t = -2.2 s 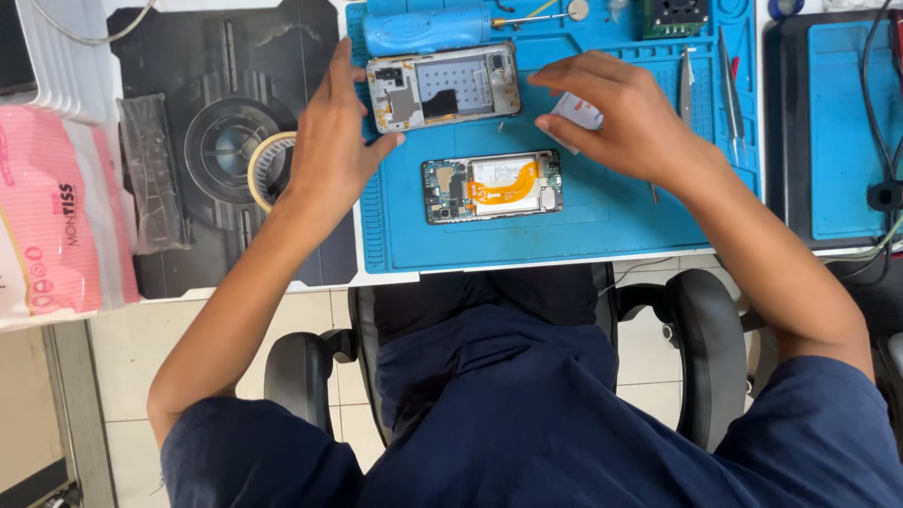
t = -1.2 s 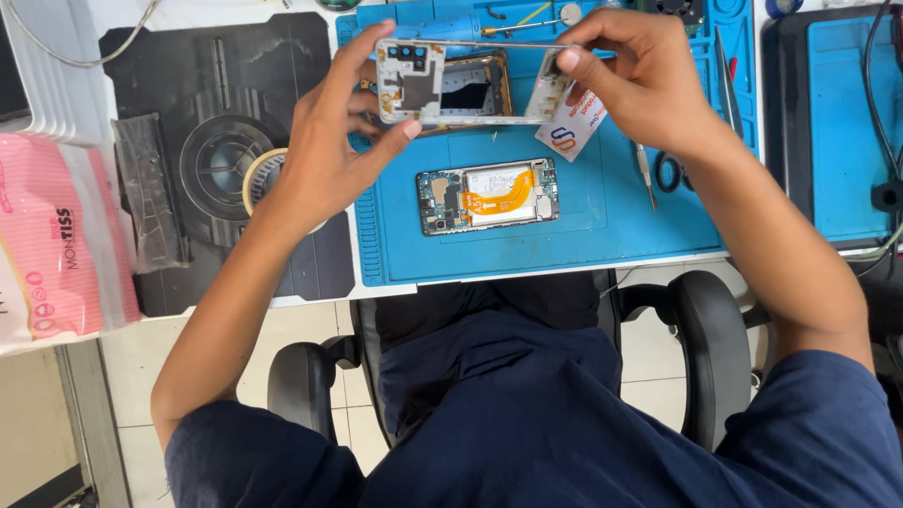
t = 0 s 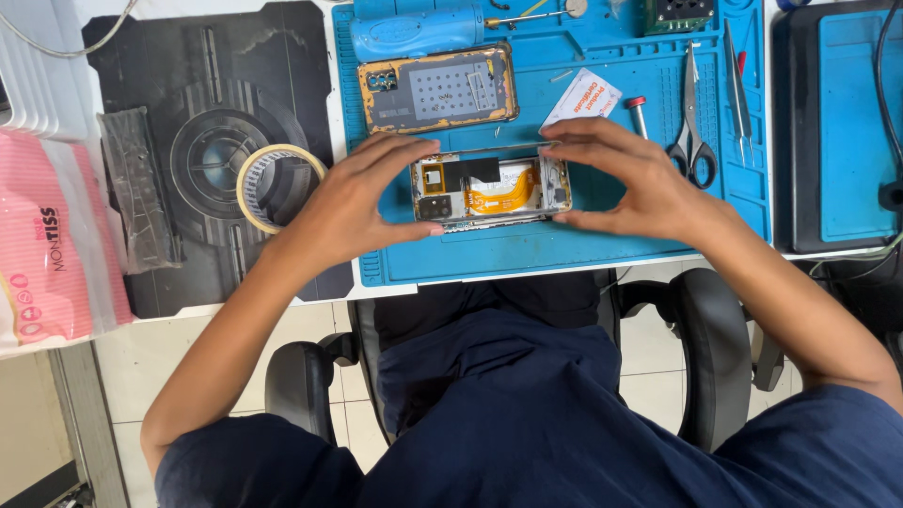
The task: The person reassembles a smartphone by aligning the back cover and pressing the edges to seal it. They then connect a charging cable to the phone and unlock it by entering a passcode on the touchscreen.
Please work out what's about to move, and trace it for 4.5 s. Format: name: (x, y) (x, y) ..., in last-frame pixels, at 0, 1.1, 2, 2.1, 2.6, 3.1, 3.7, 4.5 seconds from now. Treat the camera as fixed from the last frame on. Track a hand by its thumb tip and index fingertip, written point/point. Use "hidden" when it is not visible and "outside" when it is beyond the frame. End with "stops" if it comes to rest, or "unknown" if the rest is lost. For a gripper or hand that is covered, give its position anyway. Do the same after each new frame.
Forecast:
silver phone midframe: (491, 185) (493, 193) (492, 199) (492, 199) (493, 209) (509, 171) (512, 143) (492, 131)
smartphone body with orange flex cable: (491, 192) (491, 192) (494, 199) (494, 200) (495, 211) (510, 172) (515, 142) (495, 129)
left hand: (439, 236)/(433, 142) (449, 249)/(440, 170) (449, 214)/(431, 170) (444, 188)/(443, 171) (436, 201)/(444, 189) (446, 187)/(452, 169) (431, 140)/(456, 142) (400, 121)/(419, 98)
right hand: (560, 223)/(544, 156) (564, 228)/(542, 144) (554, 185)/(549, 167) (558, 185)/(551, 167) (566, 189)/(548, 178) (607, 147)/(594, 136) (598, 161)/(584, 117) (557, 195)/(568, 163)

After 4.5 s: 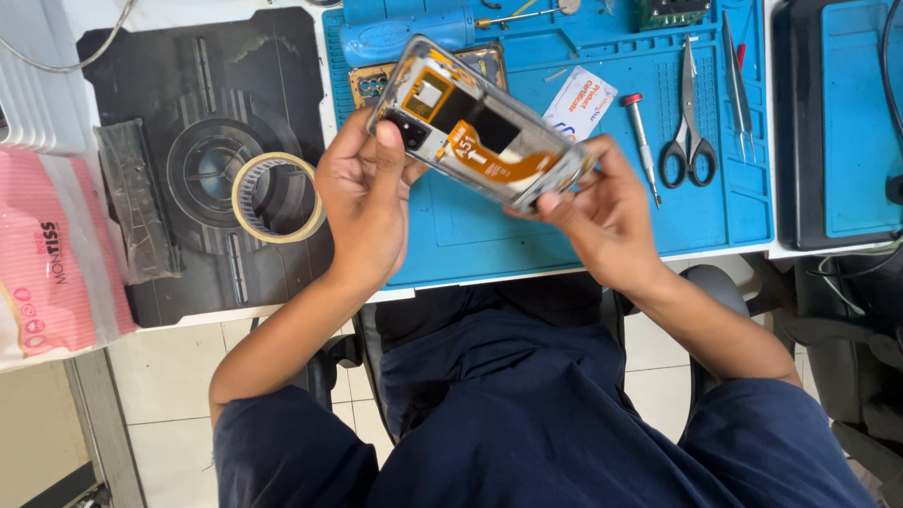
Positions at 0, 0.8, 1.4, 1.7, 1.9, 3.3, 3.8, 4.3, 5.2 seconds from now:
silver phone midframe: (483, 133) (523, 190) (526, 205) (512, 201) (505, 202) (526, 220) (490, 196) (490, 198) (504, 186)
smartphone body with orange flex cable: (483, 134) (523, 191) (526, 203) (512, 199) (505, 199) (526, 218) (493, 193) (490, 196) (507, 183)
left hand: (384, 130)/(405, 102) (496, 206)/(504, 172) (499, 215)/(515, 184) (502, 212)/(514, 177) (494, 213)/(511, 174) (532, 234)/(521, 205) (489, 196)/(487, 178) (496, 202)/(492, 194) (498, 201)/(496, 177)
right hand: (549, 198)/(560, 164) (559, 177)/(552, 161) (529, 213)/(548, 177) (513, 212)/(530, 179) (514, 210)/(529, 184) (552, 206)/(552, 200) (528, 199)/(526, 177) (507, 209)/(511, 179) (534, 195)/(529, 174)

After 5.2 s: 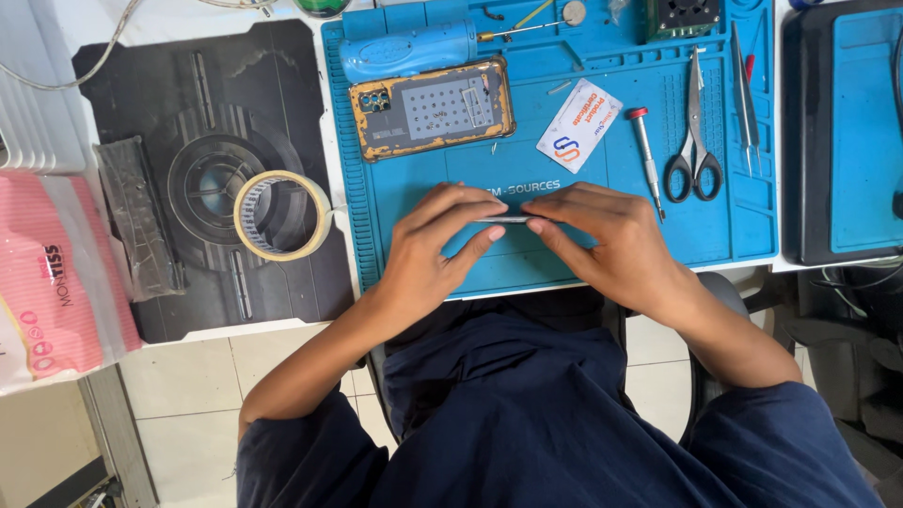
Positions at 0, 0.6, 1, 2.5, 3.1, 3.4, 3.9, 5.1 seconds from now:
silver phone midframe: (505, 219) (520, 223) (555, 219) (500, 229) (533, 226) (546, 225) (566, 224) (573, 229)
smartphone body with orange flex cable: (508, 216) (519, 221) (552, 218) (500, 227) (530, 223) (543, 223) (566, 222) (570, 225)
left hand: (499, 233)/(497, 210) (499, 228)/(500, 218) (526, 237)/(527, 221) (500, 237)/(499, 226) (515, 238)/(507, 225) (525, 231)/(519, 230) (551, 240)/(548, 222) (597, 264)/(602, 253)
right hand: (535, 228)/(530, 207) (544, 231)/(537, 208) (594, 222)/(573, 207) (515, 235)/(514, 220) (548, 235)/(543, 215) (551, 233)/(545, 218) (587, 228)/(576, 211) (619, 234)/(631, 250)

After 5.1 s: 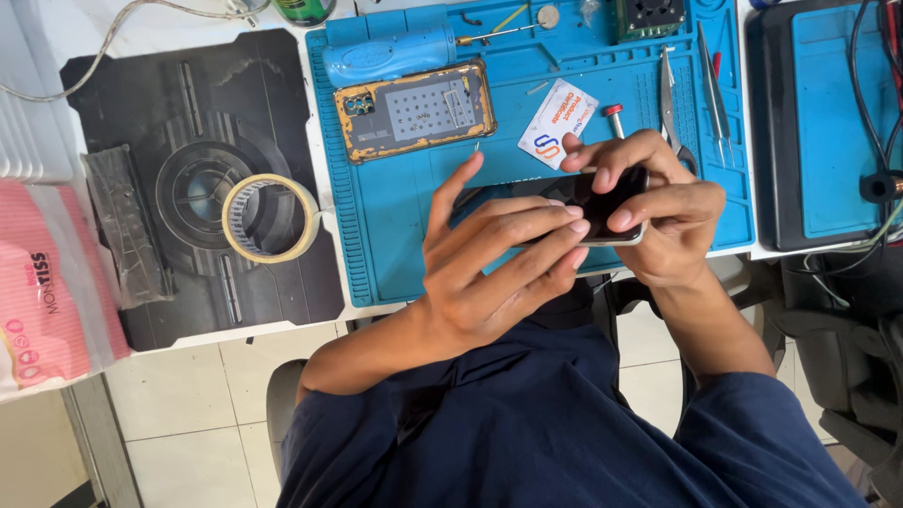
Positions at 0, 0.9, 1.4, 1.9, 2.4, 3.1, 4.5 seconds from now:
silver phone midframe: (556, 209) (574, 215) (576, 232) (552, 228) (527, 226) (498, 194) (506, 224)
smartphone body with orange flex cable: (553, 205) (571, 209) (576, 230) (550, 225) (525, 223) (498, 192) (512, 218)
left hand: (580, 240)/(584, 227) (596, 251)/(591, 238) (569, 249)/(560, 221) (521, 225)/(521, 204) (519, 223)/(505, 207) (482, 205)/(474, 173) (517, 229)/(505, 212)
right hand: (601, 213)/(613, 227) (589, 237)/(603, 235) (569, 233)/(591, 208) (558, 234)/(570, 215) (550, 239)/(551, 209) (547, 196)/(547, 174) (528, 226)/(536, 205)

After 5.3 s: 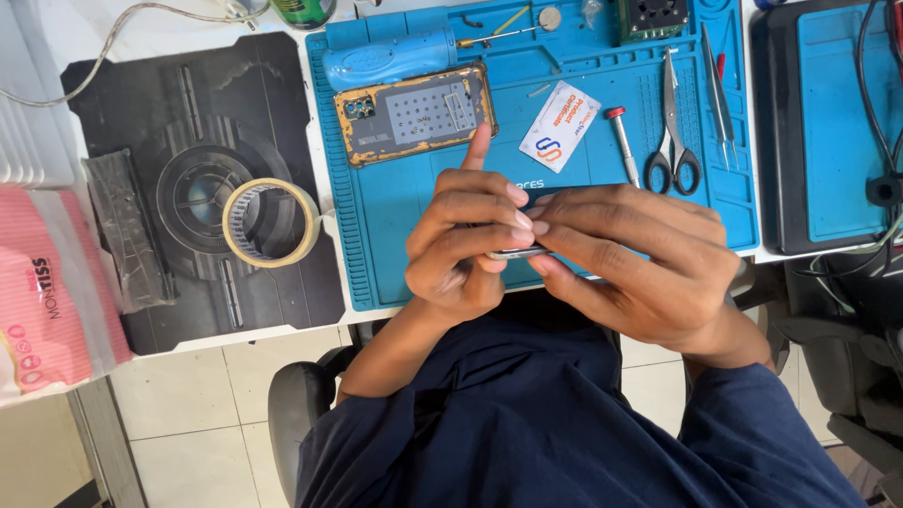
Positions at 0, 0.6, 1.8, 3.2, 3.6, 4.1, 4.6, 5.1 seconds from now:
silver phone midframe: (519, 250) (517, 241) (503, 222) (548, 232) (576, 228) (570, 233) (568, 220) (549, 220)
smartphone body with orange flex cable: (525, 246) (521, 236) (503, 221) (550, 227) (570, 223) (565, 227) (568, 221) (549, 221)
left hand: (506, 255)/(522, 233) (523, 259)/(507, 215) (499, 222)/(494, 213) (545, 234)/(541, 221) (534, 232)/(526, 214) (548, 244)/(539, 223) (540, 223)/(535, 207) (536, 229)/(538, 198)
right hand: (524, 249)/(538, 226) (525, 259)/(533, 225) (509, 231)/(514, 206) (561, 235)/(569, 208) (612, 224)/(618, 202) (585, 243)/(595, 211) (631, 206)/(607, 189) (614, 197)/(597, 190)

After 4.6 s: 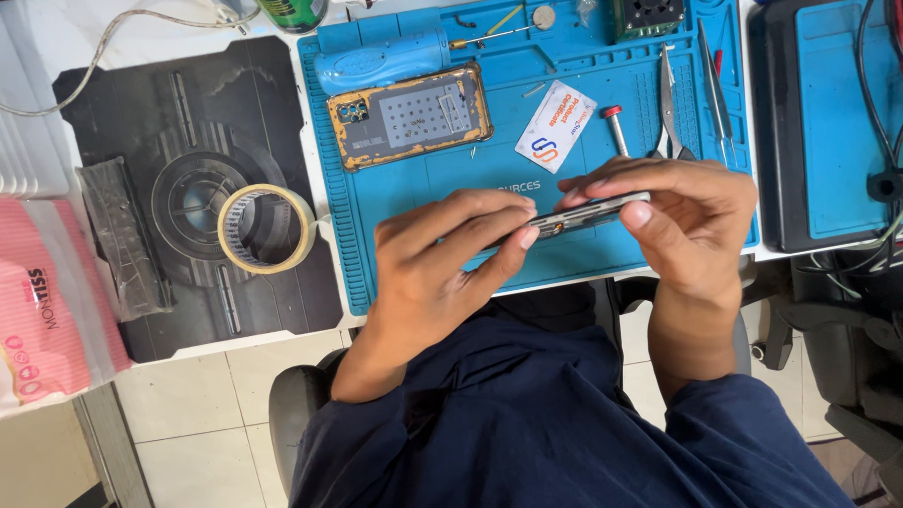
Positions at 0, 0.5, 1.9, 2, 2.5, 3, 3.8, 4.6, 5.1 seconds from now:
silver phone midframe: (562, 222) (543, 221) (646, 249) (646, 249) (633, 237) (598, 236) (582, 183) (568, 223) (563, 232)
smartphone body with orange flex cable: (562, 223) (543, 222) (631, 234) (631, 235) (621, 231) (598, 236) (580, 186) (568, 226) (563, 234)
left hand: (533, 225)/(527, 209) (530, 230)/(531, 199) (627, 307)/(636, 233) (625, 307)/(634, 234) (618, 298)/(621, 230) (592, 263)/(596, 169) (524, 210)/(550, 206) (523, 195)/(522, 201) (517, 196)/(521, 201)
right hand: (626, 207)/(602, 189) (609, 198)/(592, 190) (708, 152)/(704, 152) (707, 154)/(701, 155) (719, 139)/(700, 129) (670, 142)/(656, 125) (621, 151)/(653, 63) (636, 153)/(601, 157) (630, 156)/(590, 161)

